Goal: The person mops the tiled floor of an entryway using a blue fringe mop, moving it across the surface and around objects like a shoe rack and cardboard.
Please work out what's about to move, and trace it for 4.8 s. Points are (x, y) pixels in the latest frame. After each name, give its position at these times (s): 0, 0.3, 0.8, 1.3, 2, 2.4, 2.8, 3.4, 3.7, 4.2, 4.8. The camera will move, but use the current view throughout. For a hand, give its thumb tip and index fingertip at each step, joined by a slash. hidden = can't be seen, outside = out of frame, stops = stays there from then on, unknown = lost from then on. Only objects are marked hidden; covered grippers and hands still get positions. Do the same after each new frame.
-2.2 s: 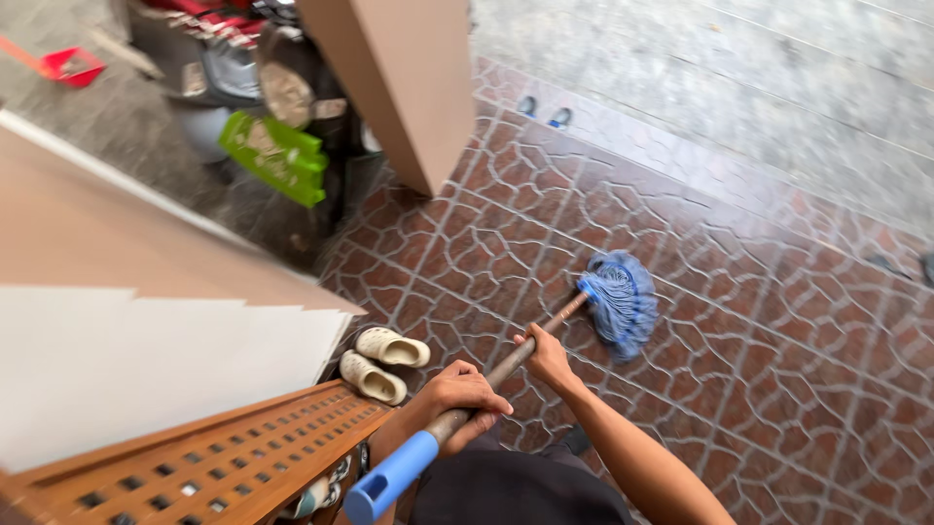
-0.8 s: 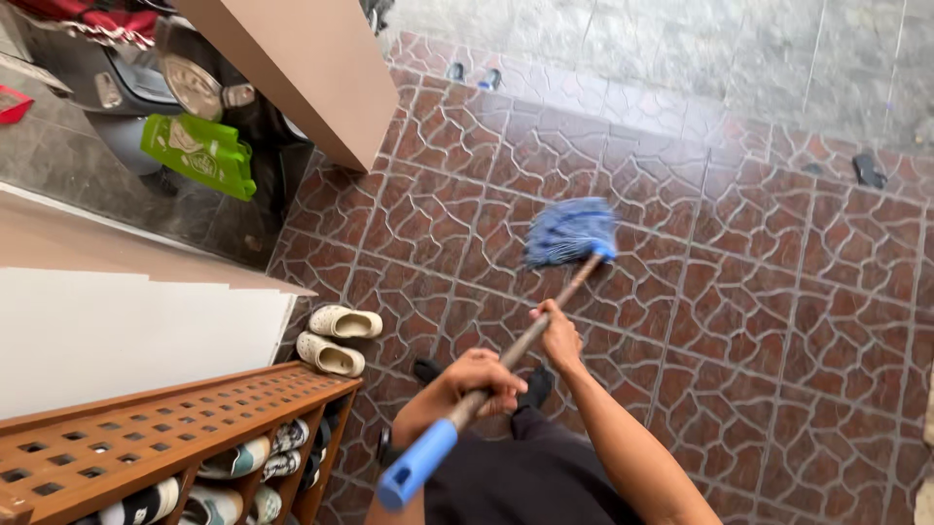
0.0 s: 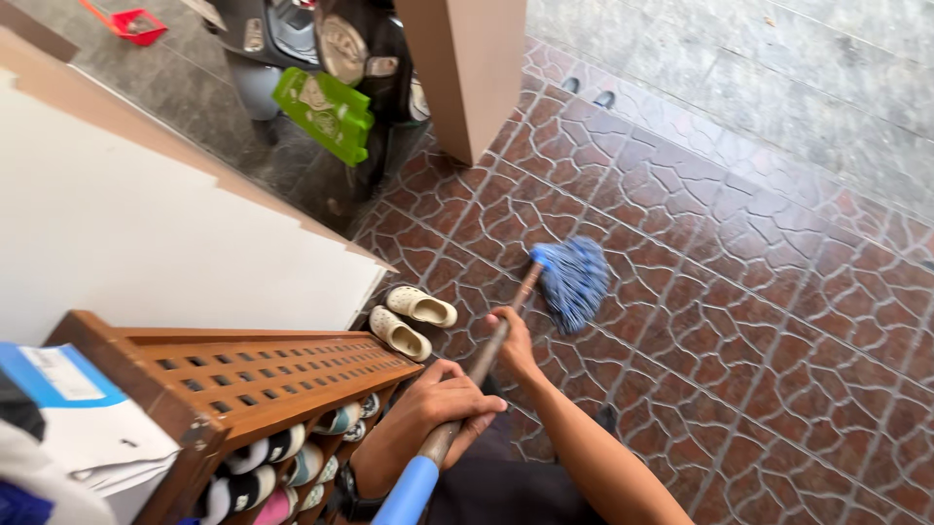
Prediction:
blue fringe mop with long handle: (517, 303) (450, 300) (549, 359) (741, 449) (785, 431) (663, 324) (633, 324) (781, 386) (851, 431) (853, 455) (762, 424)
left hand: (490, 417)/(501, 411) (472, 423)/(477, 414) outside outside outside (667, 463)/(682, 457) (692, 485)/(721, 478) outside outside outside outside
right hand: (490, 317)/(493, 316) (432, 319)/(442, 315) (501, 371)/(510, 368) (652, 423)/(657, 423) (697, 400)/(697, 408) (599, 327)/(604, 326) (569, 340)/(578, 337) (693, 386)/(698, 384) (759, 416)/(760, 420) (755, 430)/(761, 432) (687, 411)/(687, 407)

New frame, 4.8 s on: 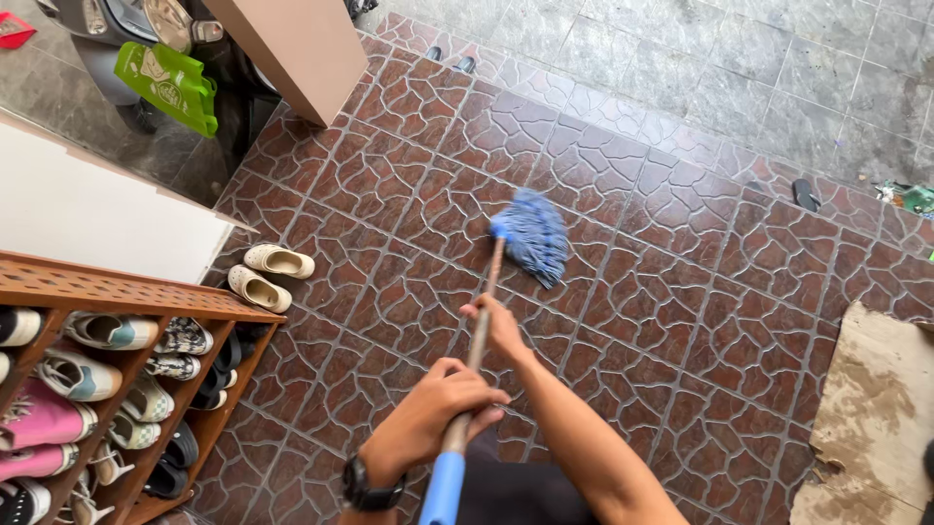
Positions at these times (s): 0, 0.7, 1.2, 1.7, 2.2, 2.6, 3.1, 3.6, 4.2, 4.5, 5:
blue fringe mop with long handle: (487, 293) (660, 342) (862, 384) (775, 382) (584, 322) (525, 359) (685, 399) (843, 438) (685, 447) (575, 439) (529, 512)
left hand: (499, 420)/(505, 406) (698, 487)/(705, 468) (890, 514)/(902, 506) (775, 482)/(785, 473) (592, 442)/(604, 434) (548, 494)/(557, 482) outside outside outside outside outside
right hand: (470, 312)/(475, 310) (613, 359)/(614, 349) (784, 381)/(791, 385) (705, 374)/(712, 378) (543, 330)/(547, 326) (485, 380)/(495, 368) (626, 412)/(631, 400) (766, 425)/(770, 421) (627, 432)/(636, 433) (531, 425)/(540, 419) (481, 500)/(499, 492)

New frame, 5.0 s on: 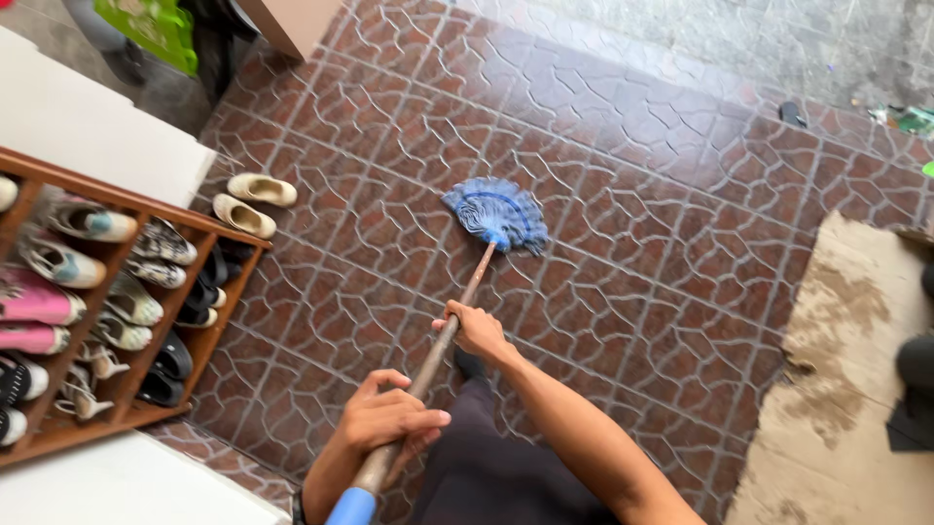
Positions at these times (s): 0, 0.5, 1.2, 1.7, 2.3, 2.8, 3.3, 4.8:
blue fringe mop with long handle: (466, 300) (642, 352) (746, 437) (542, 371) (456, 379) (664, 396) (772, 449) (518, 456)
left hand: (441, 425)/(445, 416) (646, 509)/(658, 504) outside outside outside/(430, 523) outside outside outside
right hand: (434, 326)/(453, 324) (590, 358)/(601, 355) (677, 417)/(686, 418) (519, 367)/(527, 366) (432, 391)/(445, 382) (615, 398)/(623, 392) (710, 435)/(716, 436) (478, 459)/(489, 450)

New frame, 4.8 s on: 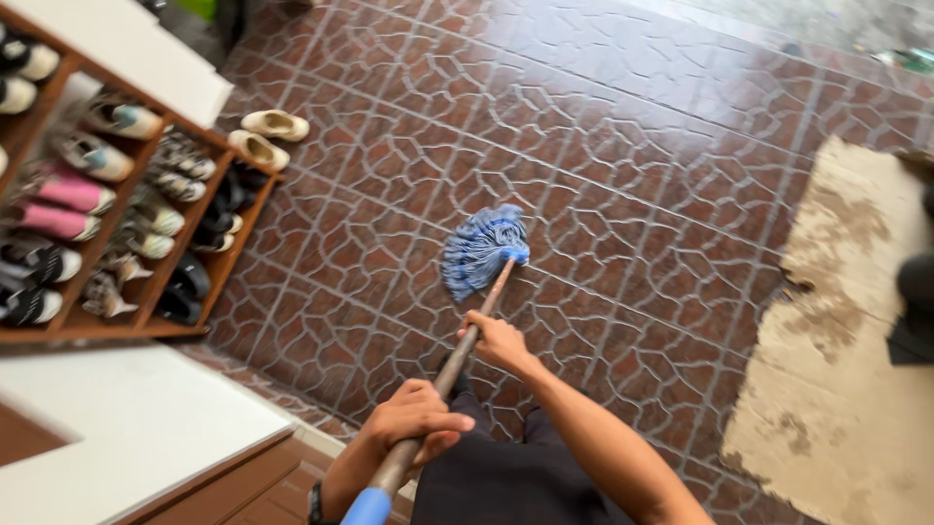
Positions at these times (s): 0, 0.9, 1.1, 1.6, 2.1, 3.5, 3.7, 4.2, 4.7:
blue fringe mop with long handle: (486, 309) (786, 333) (793, 357) (792, 293) (754, 249) (537, 398) (555, 378) (593, 309) (606, 408)
left hand: (459, 434)/(465, 425) (766, 450)/(817, 437) (761, 404)/(815, 394) (770, 286)/(790, 293) (708, 328)/(731, 335) (445, 371)/(448, 376) (450, 360)/(454, 360) (528, 319)/(544, 321) (545, 420)/(556, 418)
right hand: (457, 336)/(469, 331) (695, 324)/(703, 327) (703, 330)/(707, 339) (712, 269)/(710, 283) (667, 239)/(668, 249) (512, 364)/(506, 374) (527, 343)/(522, 353) (542, 269)/(542, 288) (564, 366)/(561, 375)

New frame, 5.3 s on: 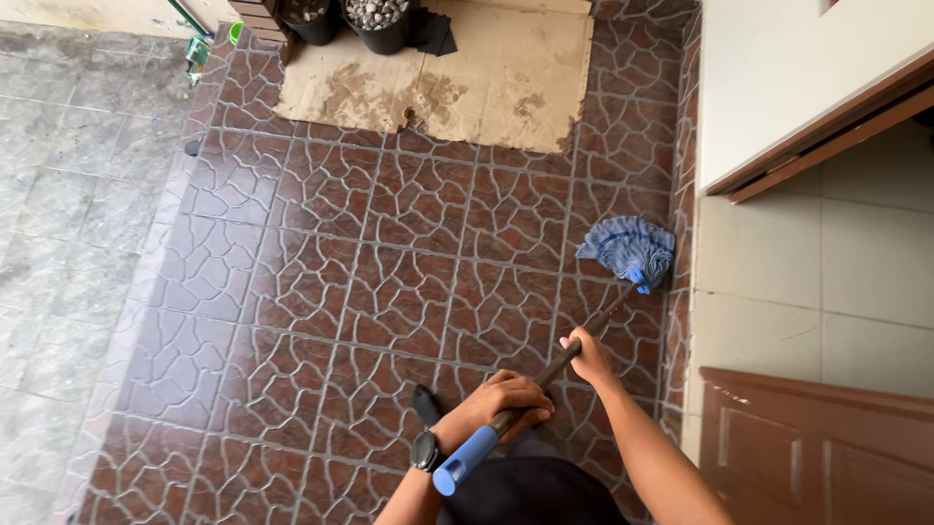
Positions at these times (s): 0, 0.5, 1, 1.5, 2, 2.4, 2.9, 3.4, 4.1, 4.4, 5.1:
blue fringe mop with long handle: (590, 328) (482, 285) (400, 309) (535, 313) (575, 337) (487, 304) (385, 333) (493, 340) (584, 386) (516, 378) (420, 436)
left hand: (547, 417)/(549, 412) (455, 415)/(459, 406) (363, 433)/(368, 418) (503, 436)/(516, 428) (524, 433)/(536, 424) (413, 419)/(433, 406) (353, 445)/(357, 430) (433, 432)/(438, 411) (526, 469)/(536, 460) (448, 487)/(459, 478) outside
right hand: (559, 337)/(571, 342) (462, 301)/(467, 294) (383, 333)/(402, 334) (511, 329)/(522, 331) (543, 343)/(560, 350) (470, 311)/(481, 310) (376, 348)/(392, 345) (461, 348)/(476, 348) (549, 376)/(564, 384) (490, 372)/(504, 374) (409, 438)/(418, 434)

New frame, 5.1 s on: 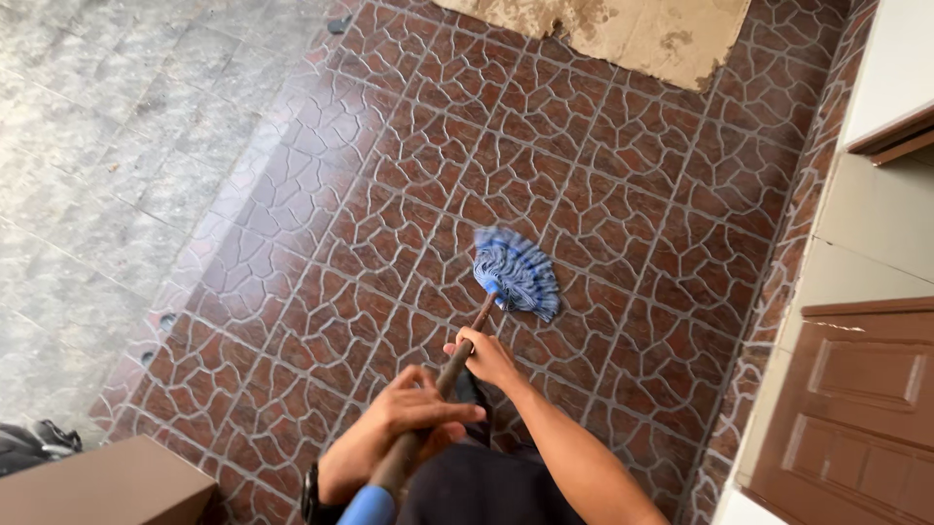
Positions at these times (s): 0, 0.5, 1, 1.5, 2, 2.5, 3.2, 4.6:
blue fringe mop with long handle: (476, 327) (586, 366) (649, 445) (533, 358) (483, 346) (592, 335) (628, 333) (642, 422)
left hand: (461, 440)/(480, 418) (545, 490)/(563, 479) outside/(590, 520) (463, 470)/(478, 460) (392, 434)/(407, 420) (525, 408)/(535, 405) (557, 398)/(565, 392) (572, 460)/(598, 451)
right hand: (452, 347)/(461, 347) (542, 368)/(554, 371) (604, 425)/(618, 434) (505, 351)/(518, 357) (445, 359)/(456, 355) (549, 341)/(554, 337) (577, 328)/(590, 336) (598, 390)/(599, 401)

